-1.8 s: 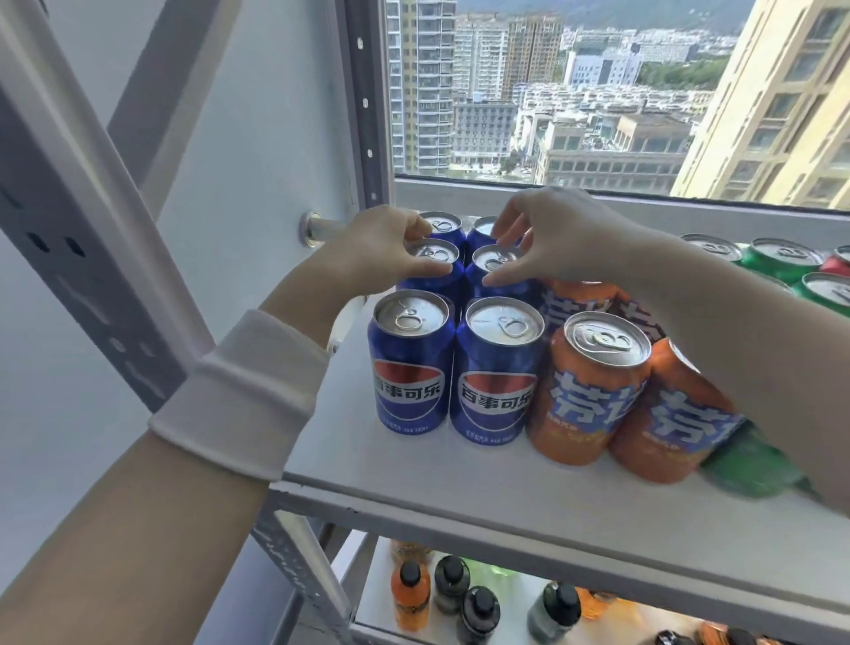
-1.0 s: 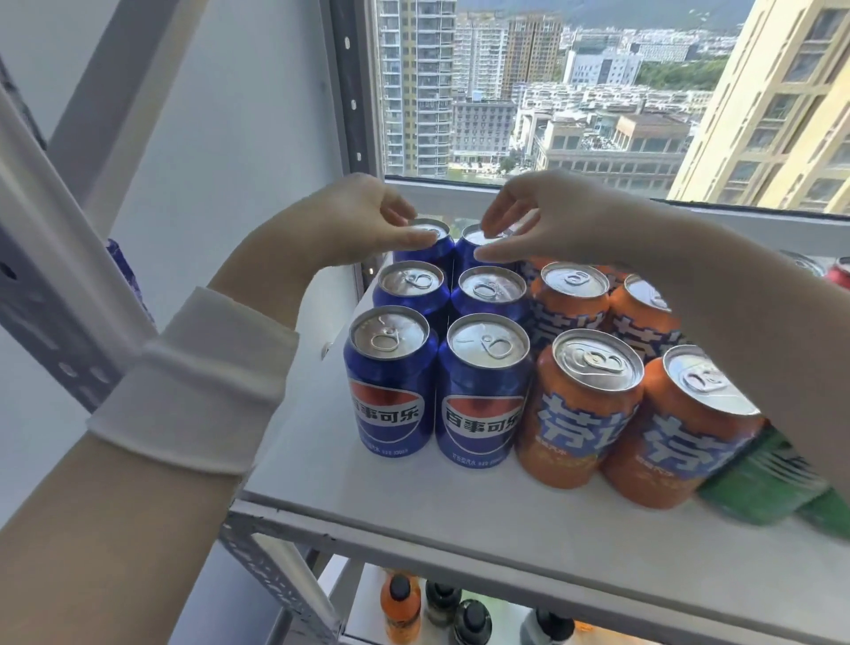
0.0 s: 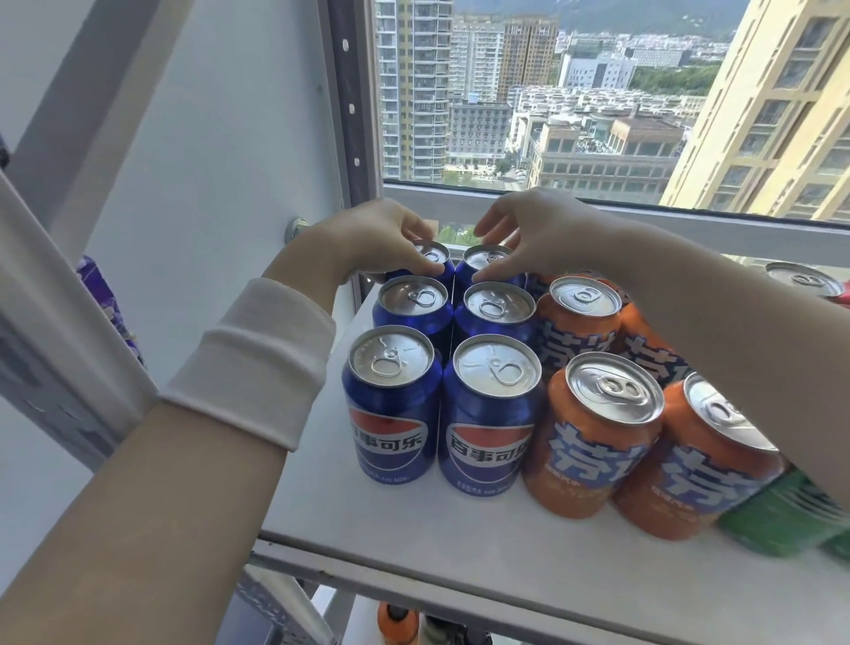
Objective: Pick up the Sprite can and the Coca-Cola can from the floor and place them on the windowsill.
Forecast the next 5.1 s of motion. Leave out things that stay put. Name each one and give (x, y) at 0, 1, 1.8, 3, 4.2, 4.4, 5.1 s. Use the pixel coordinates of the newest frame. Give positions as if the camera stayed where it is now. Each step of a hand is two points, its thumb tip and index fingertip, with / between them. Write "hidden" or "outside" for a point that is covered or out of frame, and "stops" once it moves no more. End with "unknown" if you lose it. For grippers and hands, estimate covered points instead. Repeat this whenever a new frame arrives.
orange Fanta can: (578, 323) (581, 326) (617, 336) stops
orange Fanta can: (651, 346) (668, 337) (693, 348) stops
green Sprite can: hidden hidden (735, 288) (735, 288) hidden hidden (720, 299)
left hand: (447, 268)/(438, 237) (628, 340)/(607, 283) (639, 267)/(601, 247) (698, 261)/(676, 236) outside/(823, 327) outside/(825, 331) (761, 292)/(720, 251)
right hand: (468, 280)/(471, 233) (649, 346)/(642, 289) (667, 264)/(661, 236) (745, 275)/(728, 247) outside outside (774, 303)/(765, 257)

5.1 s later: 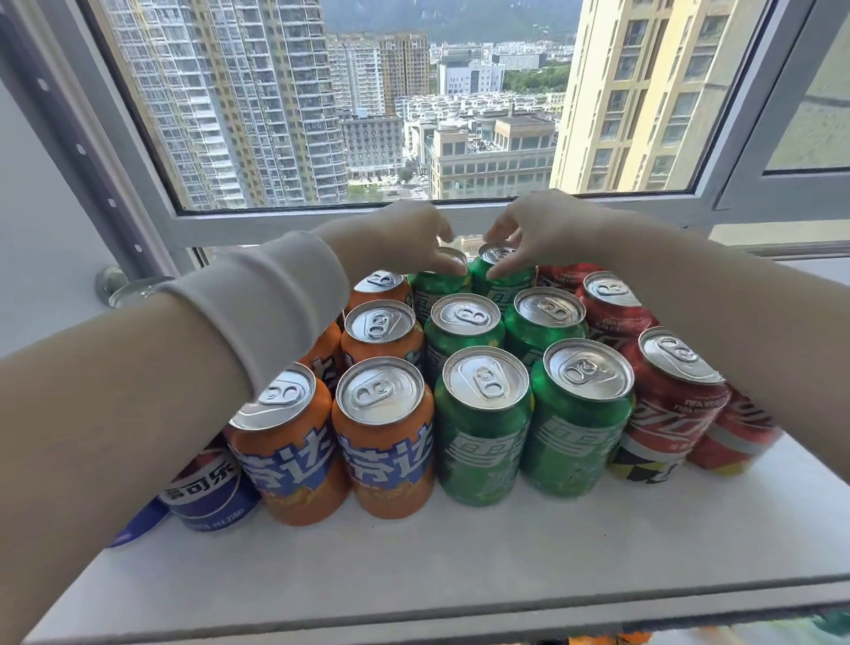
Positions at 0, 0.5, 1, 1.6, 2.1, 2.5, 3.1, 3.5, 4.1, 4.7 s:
green Sprite can: (440, 283) (438, 291) (457, 284) stops
red Coca-Cola can: (568, 275) (568, 275) (568, 275) (581, 264) (608, 267) stops
red Coca-Cola can: (683, 302) (683, 302) (683, 302) (683, 302) (683, 302) (683, 302) (683, 302) (683, 302) (685, 307) (705, 315)
Coca-Cola can with World Cup print: (665, 407) (665, 407) (665, 407) (665, 407) (665, 407) (665, 407) (651, 417) (644, 414) stops
red Coca-Cola can: (737, 432) (737, 432) (737, 432) (737, 432) (737, 432) (737, 432) (750, 413) stops
left hand: (467, 272)/(449, 239) (475, 277)/(463, 259) (527, 250)/(517, 235) (601, 264)/(585, 241) (634, 248)/(606, 228) (748, 391)/(705, 310) (752, 411)/(721, 342) (761, 375)/(714, 311) (664, 316)/(627, 268) (680, 327)/(638, 274)
right hand: (481, 279)/(483, 239) (492, 288)/(489, 249) (568, 230)/(566, 206) (622, 264)/(617, 228) (642, 248)/(631, 223) (825, 373)/(738, 306) (803, 401)/(752, 321) (847, 367)/(751, 292) (689, 302)/(676, 252) (722, 322)/(689, 268)

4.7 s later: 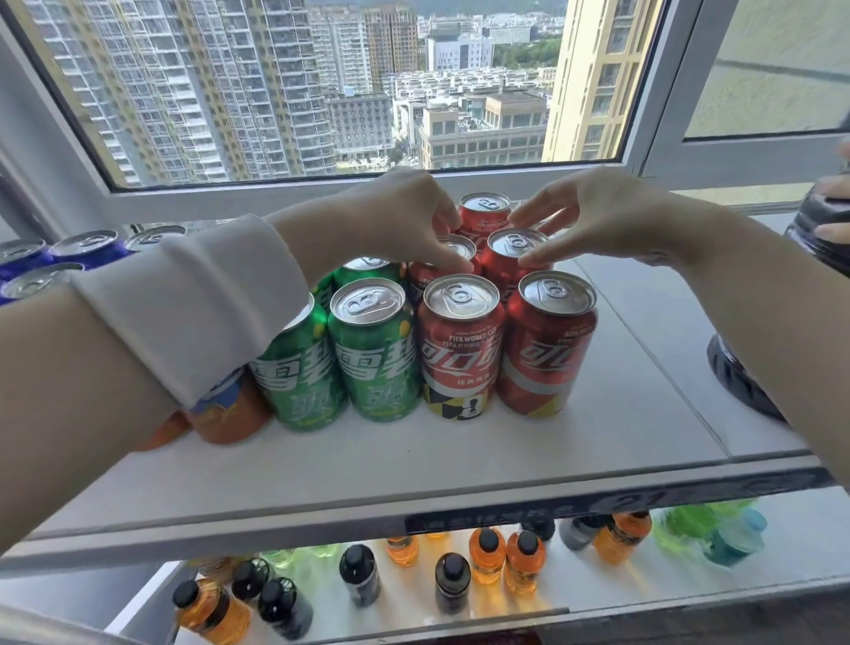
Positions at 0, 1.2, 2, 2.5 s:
red Coca-Cola can: (426, 216) (426, 216) (426, 227) (426, 236)
left hand: (476, 267)/(462, 224) (489, 346)/(495, 272) (453, 230)/(445, 201) (459, 229)/(452, 204)
right hand: (518, 263)/(505, 217) (536, 356)/(561, 286) (461, 215)/(470, 187) (473, 226)/(470, 196)

